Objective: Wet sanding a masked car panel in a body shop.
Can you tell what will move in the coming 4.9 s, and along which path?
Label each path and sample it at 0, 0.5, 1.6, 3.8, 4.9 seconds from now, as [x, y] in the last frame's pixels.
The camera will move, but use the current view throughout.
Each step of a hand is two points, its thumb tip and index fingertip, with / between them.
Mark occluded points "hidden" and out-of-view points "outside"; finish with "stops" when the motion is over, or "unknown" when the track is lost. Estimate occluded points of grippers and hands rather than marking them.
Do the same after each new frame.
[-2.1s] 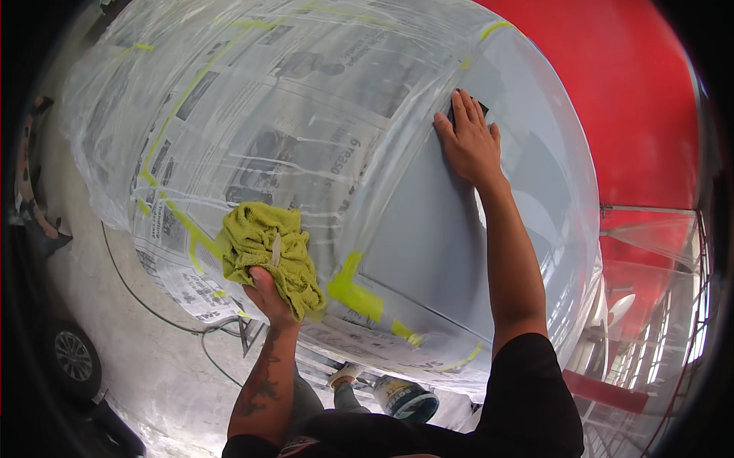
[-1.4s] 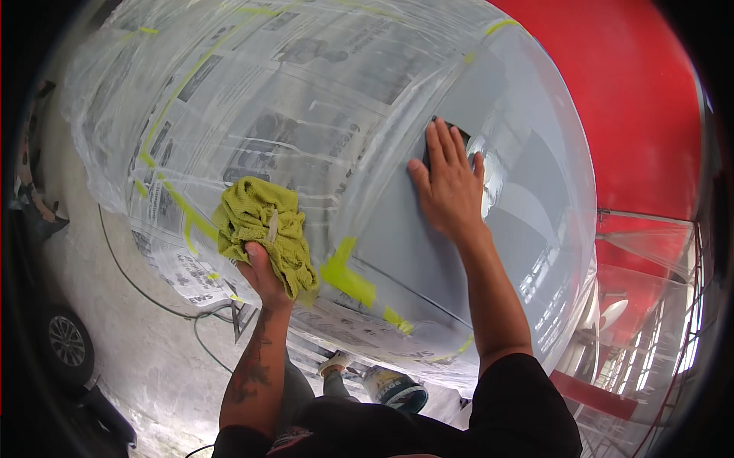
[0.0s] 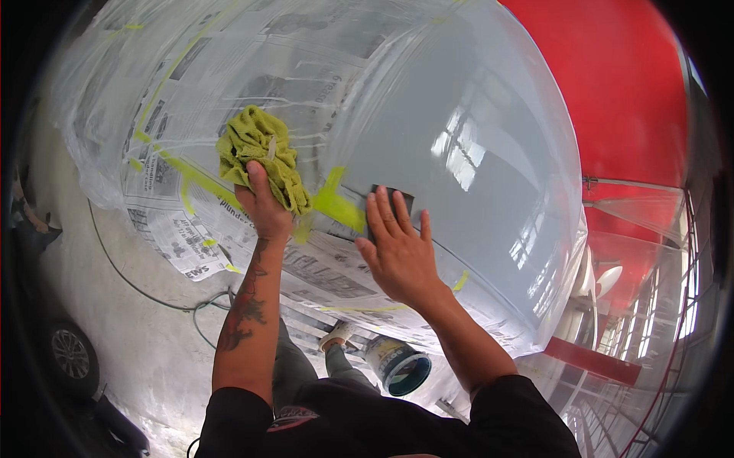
yellow-green cloth: [263, 155] [247, 162] [257, 152] [390, 62] [418, 180]
black sanding pad: [390, 210] hidden [390, 161] [538, 261] [551, 234]
left hand: [249, 163]/[253, 146] [228, 167]/[228, 147] [241, 157]/[243, 137] [415, 63]/[384, 48] [417, 200]/[430, 152]

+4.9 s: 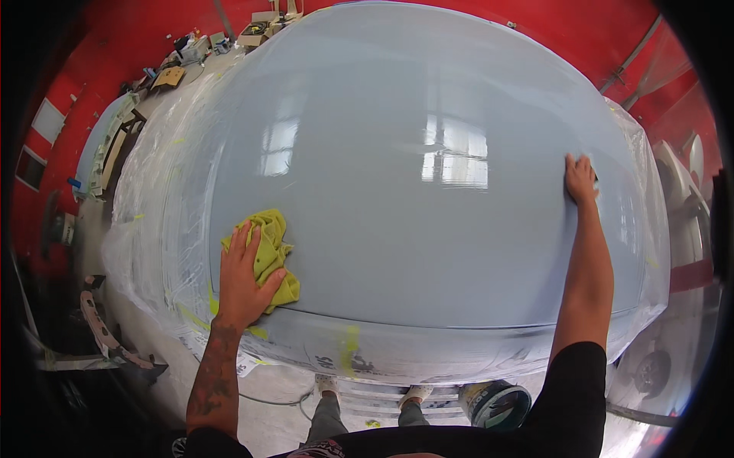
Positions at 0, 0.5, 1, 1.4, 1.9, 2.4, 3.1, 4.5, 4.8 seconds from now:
yellow-green cloth: [264, 258] [258, 265] [261, 264] [259, 274] [268, 276] [266, 277] [273, 275] [163, 362] [172, 372]
black sanding pad: [581, 172] [319, 84] [539, 132] [249, 194] [265, 176] [256, 124] [281, 77] [459, 206] [261, 240]
left hand: [280, 273]/[260, 229] [277, 279]/[253, 235] [284, 281]/[256, 237] [281, 289]/[260, 249] [290, 297]/[272, 256] [289, 296]/[269, 251] [295, 295]/[273, 249] [145, 369]/[155, 344] [153, 381]/[162, 354]
right hand: [566, 156]/[582, 156] [293, 100]/[307, 77] [517, 118]/[535, 116] [244, 220]/[238, 185] [266, 210]/[259, 175] [250, 147]/[250, 123] [264, 90]/[274, 73] [422, 213]/[459, 184] [245, 272]/[249, 232]

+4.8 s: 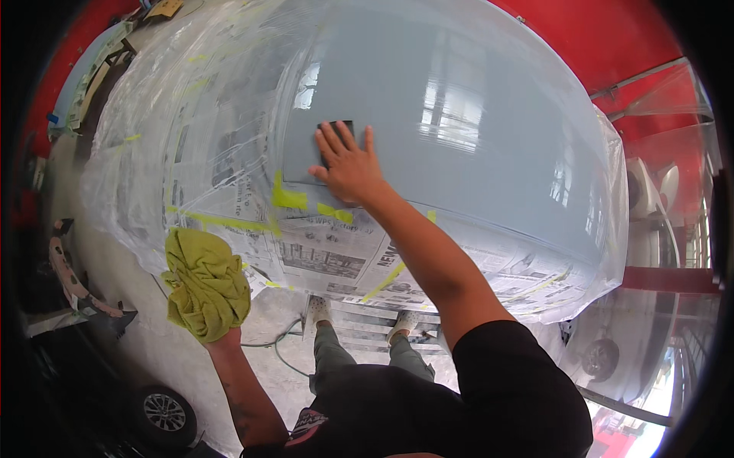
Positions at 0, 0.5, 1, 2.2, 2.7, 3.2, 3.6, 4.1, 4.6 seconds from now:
yellow-green cloth: [205, 284] [206, 266] [181, 268] [366, 218] [263, 306] [382, 293] [319, 388] [364, 351] [356, 272]
black sanding pad: [336, 139] [364, 157] [474, 186] [452, 153] [586, 223] [492, 123] [585, 189] [485, 79] [589, 218]
left hand: [180, 298]/[191, 263] [172, 271]/[189, 241] [155, 272]/[170, 238] [351, 213]/[353, 186] [237, 310]/[246, 275] [368, 308]/[373, 265] [303, 401]/[301, 375] [346, 373]/[352, 334] [350, 273]/[340, 253]
right hand: [313, 167]/[322, 130] [340, 176]/[360, 144] [440, 185]/[468, 169] [426, 172]/[443, 141] [581, 208]/[589, 212] [478, 135]/[484, 113] [580, 175]/[587, 179] [472, 88]/[474, 71] [583, 207]/[590, 208]

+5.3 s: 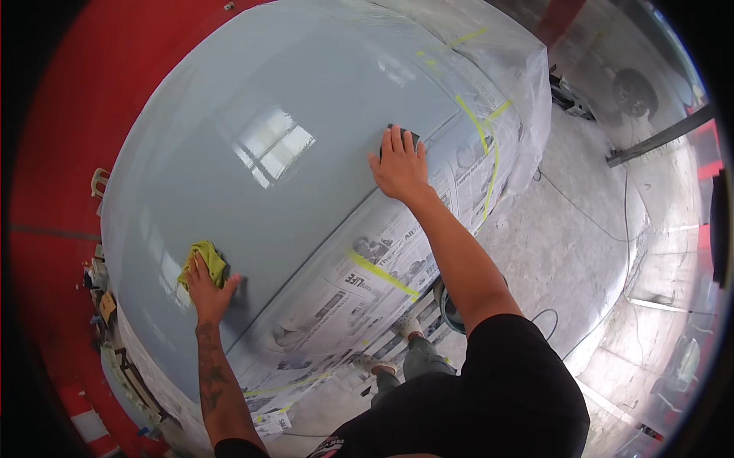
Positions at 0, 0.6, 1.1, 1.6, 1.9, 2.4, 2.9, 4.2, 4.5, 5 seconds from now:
yellow-green cloth: [203, 263] [208, 258] [211, 457] [229, 457] outside outside outside [309, 450] [302, 448] [309, 455]
black sanding pad: [400, 142] [241, 236] [376, 80] [181, 249] [313, 77] [166, 335] [215, 263] [447, 99] [408, 122] [515, 97]
left hand: [234, 275]/[195, 252] [218, 261]/[201, 244] outside/[199, 453] outside/[215, 455] outside outside outside outside/[296, 456] [283, 450]/[284, 442] [291, 456]/[292, 447]
right hand: [380, 149]/[398, 125] [237, 275]/[229, 239] [344, 86]/[368, 65] [185, 277]/[173, 252] [286, 88]/[306, 65] [179, 360]/[164, 342] [218, 284]/[209, 252] [398, 102]/[421, 87] [391, 128]/[405, 106] [516, 96]/[509, 95]

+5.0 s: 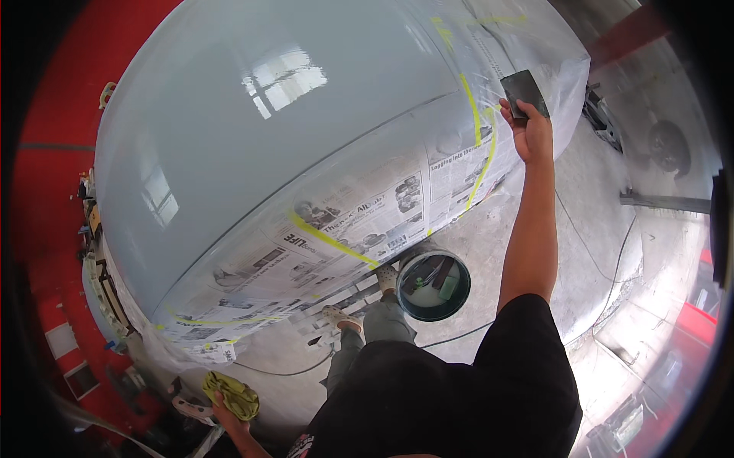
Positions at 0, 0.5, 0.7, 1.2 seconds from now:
yellow-green cloth: [232, 395] [235, 407] [233, 411] [240, 420]
black sanding pad: [524, 95] [505, 102] [466, 86] [461, 87]
left hand: [215, 392]/[220, 384] [217, 401]/[221, 396] [217, 406]/[221, 401] [223, 417]/[226, 412]
right hand: [524, 94]/[518, 91] [514, 89]/[509, 80] [476, 87]/[469, 78] [462, 86]/[457, 81]

